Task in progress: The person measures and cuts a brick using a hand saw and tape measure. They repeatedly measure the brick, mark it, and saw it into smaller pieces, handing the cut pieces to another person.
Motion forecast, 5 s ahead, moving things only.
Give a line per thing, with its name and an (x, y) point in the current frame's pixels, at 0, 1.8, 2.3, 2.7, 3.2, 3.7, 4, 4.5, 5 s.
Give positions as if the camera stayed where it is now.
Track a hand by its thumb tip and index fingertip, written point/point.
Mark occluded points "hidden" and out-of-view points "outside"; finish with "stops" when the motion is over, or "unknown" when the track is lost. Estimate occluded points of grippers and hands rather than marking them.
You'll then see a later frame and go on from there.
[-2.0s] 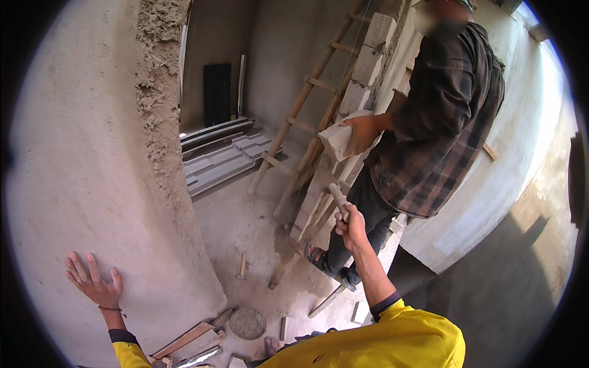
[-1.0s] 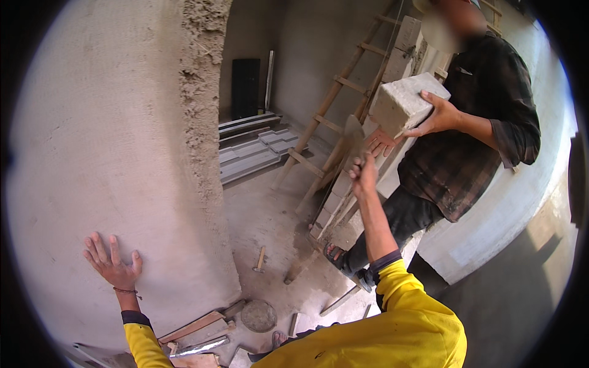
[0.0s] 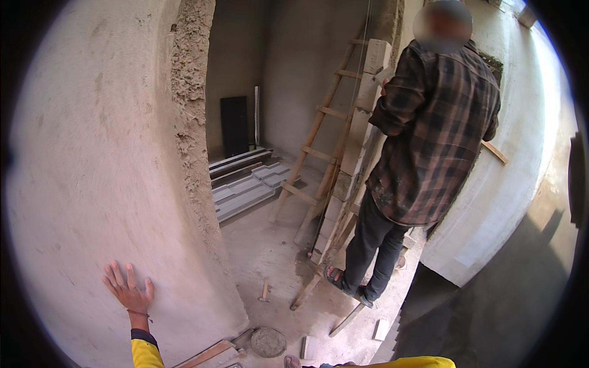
right hand: (316, 354)/(319, 354) outside outside outside outside outside outside outside outside

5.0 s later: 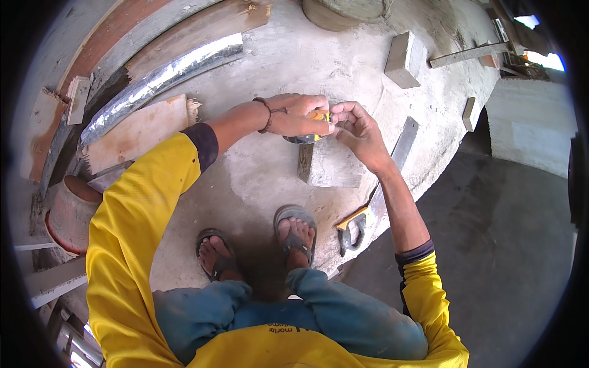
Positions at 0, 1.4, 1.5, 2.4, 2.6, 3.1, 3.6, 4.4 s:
wide grey concrete brick: (331, 155) (331, 155) (331, 155) (331, 155) (331, 155) (331, 155) (331, 155) (343, 145)
yellow and black tape measure: (308, 127) (296, 98) (296, 99) (292, 140) (290, 149) (285, 174) (245, 207) (208, 162)
hand saw with orange handle: (379, 195) (379, 195) (379, 195) (379, 195) (379, 195) (379, 195) (379, 195) (407, 193)
left hand: (328, 130)/(323, 117) (319, 95)/(309, 107) (319, 96)/(310, 107) (308, 128)/(308, 135) (306, 135)/(307, 143) (305, 159)/(303, 164) (261, 198)/(259, 189) (325, 128)/(305, 102)
right hand: (333, 130)/(333, 108) (355, 111)/(358, 107) (355, 111)/(357, 107) (352, 139)/(354, 137) (351, 147)/(354, 145) (347, 169)/(350, 167) (316, 223)/(315, 210) (384, 245)/(394, 234)

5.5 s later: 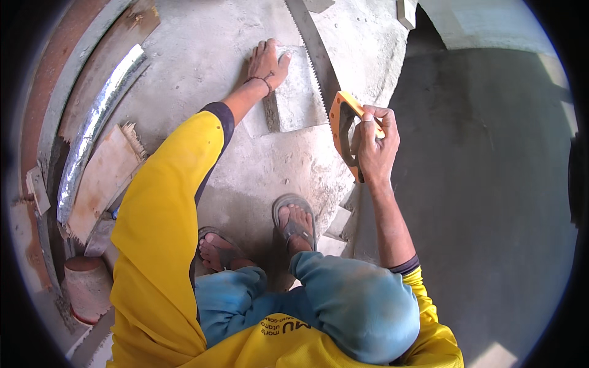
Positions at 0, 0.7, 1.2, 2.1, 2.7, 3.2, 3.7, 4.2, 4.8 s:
hand saw with orange handle: (327, 78) (313, 33) (325, 77) (338, 120) (330, 102) (331, 99) (323, 79) (321, 69) (335, 110)
left hand: (288, 53)/(277, 42) (275, 54)/(252, 39) (278, 83)/(251, 70) (283, 81)/(254, 69) (282, 81)/(253, 69) (282, 79)/(253, 66) (282, 80)/(253, 68) (284, 82)/(255, 67) (278, 82)/(249, 69)
right hand: (368, 110)/(366, 111) (344, 64)/(340, 72) (357, 118)/(350, 122) (360, 187)/(356, 184) (356, 149)/(352, 152) (360, 143)/(356, 149) (354, 128)/(351, 134) (350, 117)/(349, 126) (356, 172)/(351, 175)

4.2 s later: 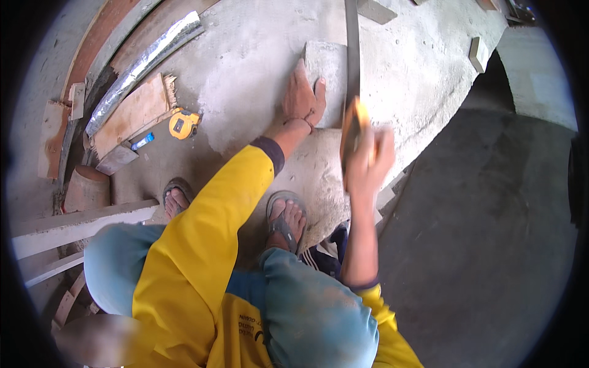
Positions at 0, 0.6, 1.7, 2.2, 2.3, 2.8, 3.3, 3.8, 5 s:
wide grey concrete brick: (334, 86) (329, 86) (327, 85) (329, 81) (333, 81) (336, 82) (333, 79) (336, 83) (333, 69)
hand saw with orange handle: (353, 74) (350, 120) (350, 141) (350, 125) (350, 149) (349, 161) (350, 153) (356, 118) (374, 73)
left hand: (324, 82)/(301, 61) (318, 81)/(295, 61) (306, 74)/(299, 60) (318, 71)/(299, 58) (324, 73)/(298, 58) (327, 76)/(299, 60) (324, 76)/(301, 59) (325, 72)/(304, 55) (332, 62)/(307, 43)
right hand: (371, 135)/(369, 145) (357, 196)/(353, 198) (357, 227)/(350, 226) (360, 210)/(353, 210) (354, 229)/(348, 228) (351, 239)/(345, 238) (355, 234)/(350, 230) (359, 190)/(355, 186) (382, 125)/(378, 121)

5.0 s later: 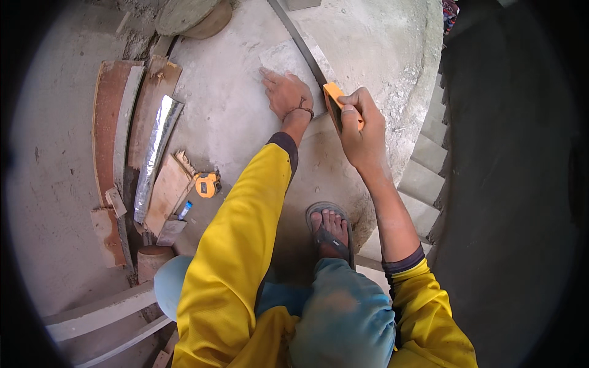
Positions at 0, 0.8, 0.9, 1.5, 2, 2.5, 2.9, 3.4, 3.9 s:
wide grey concrete brick: (297, 75) (305, 74) (304, 75) (307, 72) (304, 73) (302, 72) (306, 63) (298, 58) (303, 72)
hand saw with orange handle: (313, 64) (354, 148) (339, 122) (320, 82) (327, 98) (339, 115) (309, 62) (344, 113) (348, 133)
left hand: (291, 71)/(261, 68) (295, 73)/(263, 71) (292, 75)/(261, 72) (296, 72)/(265, 68) (298, 71)/(264, 67) (294, 71)/(262, 68) (297, 62)/(264, 59) (292, 57)/(260, 56) (286, 43)/(275, 34)
right hand: (350, 106)/(347, 104) (386, 232)/(380, 226) (381, 202)/(374, 200) (369, 164)/(365, 165) (378, 184)/(374, 182) (386, 201)/(382, 198) (360, 127)/(357, 127) (388, 201)/(384, 195) (385, 230)/(384, 224)

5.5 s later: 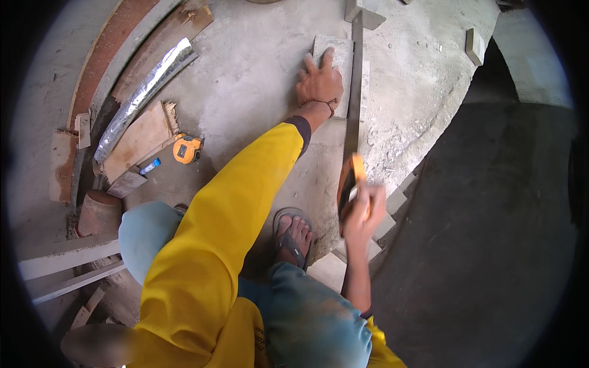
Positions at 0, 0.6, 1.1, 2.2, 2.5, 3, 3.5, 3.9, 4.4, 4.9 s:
wide grey concrete brick: (341, 76) (337, 74) (319, 93) (322, 85) (326, 88) (330, 85) (330, 85) (326, 87) stops
hand saw with orange handle: (354, 106) (367, 68) (348, 87) (354, 86) (353, 86) (344, 88) (349, 82) (341, 127) (342, 137) (343, 159)
left hand: (334, 73)/(326, 51) (335, 46)/(319, 28) (315, 73)/(293, 51) (316, 67)/(299, 47) (323, 72)/(310, 51) (323, 73)/(315, 51) (324, 75)/(315, 52) stops
right hand: (360, 188)/(355, 190) (379, 121)/(374, 122) (349, 149)/(353, 137) (347, 152)/(349, 141) (346, 162)/(347, 154) (354, 166)/(350, 159) (361, 155)/(354, 152) (351, 210)/(345, 203) (351, 216)/(343, 213) (351, 233)/(345, 229)

